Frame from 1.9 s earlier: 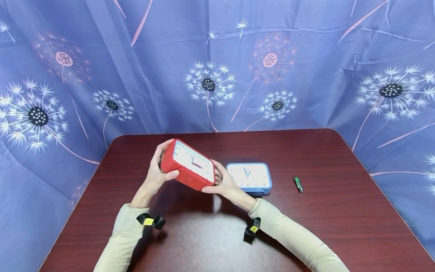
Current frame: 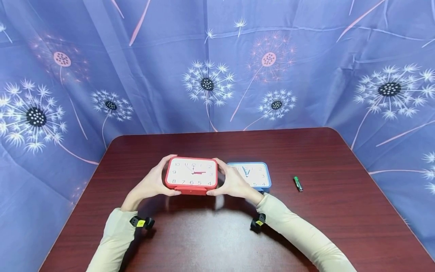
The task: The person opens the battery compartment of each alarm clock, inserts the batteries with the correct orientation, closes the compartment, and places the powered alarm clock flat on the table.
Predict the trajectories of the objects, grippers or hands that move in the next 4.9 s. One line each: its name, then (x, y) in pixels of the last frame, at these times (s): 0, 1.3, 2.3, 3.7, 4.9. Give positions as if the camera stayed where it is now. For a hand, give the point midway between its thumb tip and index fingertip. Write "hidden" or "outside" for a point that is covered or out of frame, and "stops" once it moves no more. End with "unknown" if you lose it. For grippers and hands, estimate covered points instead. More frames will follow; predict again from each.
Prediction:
red alarm clock: (192, 175) (192, 179) (192, 181) stops
left hand: (181, 173) (183, 180) (183, 182) stops

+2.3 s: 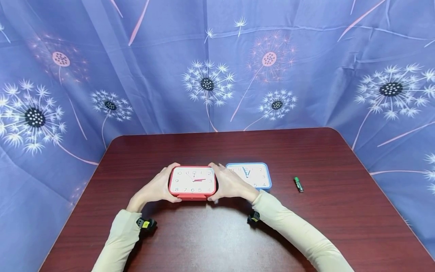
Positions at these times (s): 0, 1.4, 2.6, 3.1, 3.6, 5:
left hand: (183, 182) (184, 185) (184, 186) (186, 181) (208, 178) (232, 175)
right hand: (210, 182) (211, 184) (211, 184) (211, 181) (226, 175) (255, 174)

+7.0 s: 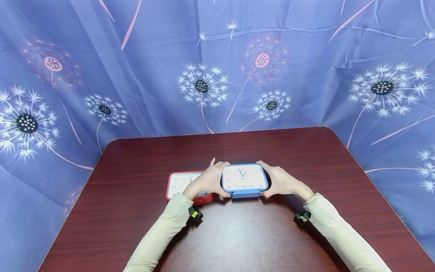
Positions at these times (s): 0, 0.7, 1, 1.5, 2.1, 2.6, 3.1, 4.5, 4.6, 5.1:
blue alarm clock: (245, 180) (245, 181) (245, 180) (245, 178) (244, 175) (243, 176) (244, 175) (244, 168) stops
left hand: (232, 180) (233, 182) (233, 181) (233, 178) (231, 175) (230, 175) (230, 174) (230, 167) (230, 167) (239, 171)

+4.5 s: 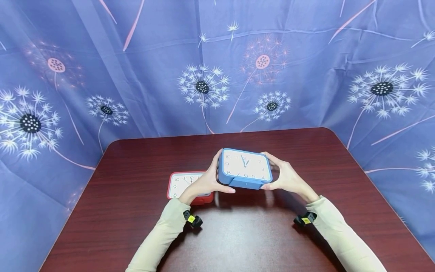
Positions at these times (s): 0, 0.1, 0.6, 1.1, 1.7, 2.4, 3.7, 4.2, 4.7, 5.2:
left hand: (230, 168) (230, 167) (239, 171) (245, 176) (244, 175) (242, 172) (244, 172) (246, 171) (247, 172) (248, 177)
right hand: (261, 171) (261, 171) (260, 170) (259, 171) (257, 172) (254, 177) (246, 167) (248, 167) (253, 163) (258, 158)

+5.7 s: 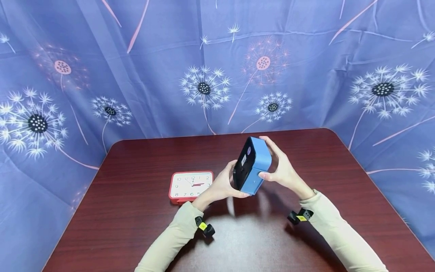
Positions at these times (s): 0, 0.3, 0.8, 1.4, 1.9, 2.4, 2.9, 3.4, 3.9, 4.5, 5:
blue alarm clock: (252, 165) (252, 166) (252, 169) (253, 173) (253, 174) (253, 175) (253, 173) (254, 170) (254, 171) (253, 174) (253, 179)
left hand: (247, 177) (246, 176) (244, 178) (244, 180) (242, 181) (243, 180) (241, 174) (239, 170) (239, 171) (239, 174) (239, 178)
right hand: (261, 155) (263, 155) (264, 159) (266, 166) (265, 169) (265, 172) (267, 169) (271, 167) (270, 169) (269, 173) (270, 178)

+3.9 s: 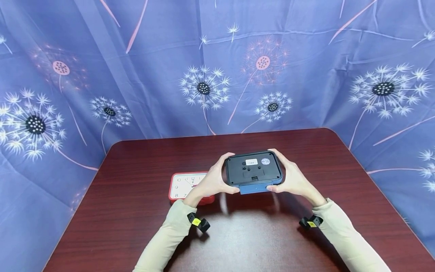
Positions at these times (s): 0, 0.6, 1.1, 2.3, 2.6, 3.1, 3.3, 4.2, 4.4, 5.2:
blue alarm clock: (254, 172) (253, 175) (254, 179) (253, 181) (252, 182) stops
left hand: (239, 172) (239, 174) (239, 179) (240, 181) (240, 181) (240, 181) (240, 182) (240, 182) (240, 182) (244, 183)
right hand: (270, 169) (270, 173) (270, 179) (268, 183) (268, 183) (268, 184) (268, 184) (268, 186) (268, 185) (262, 176)

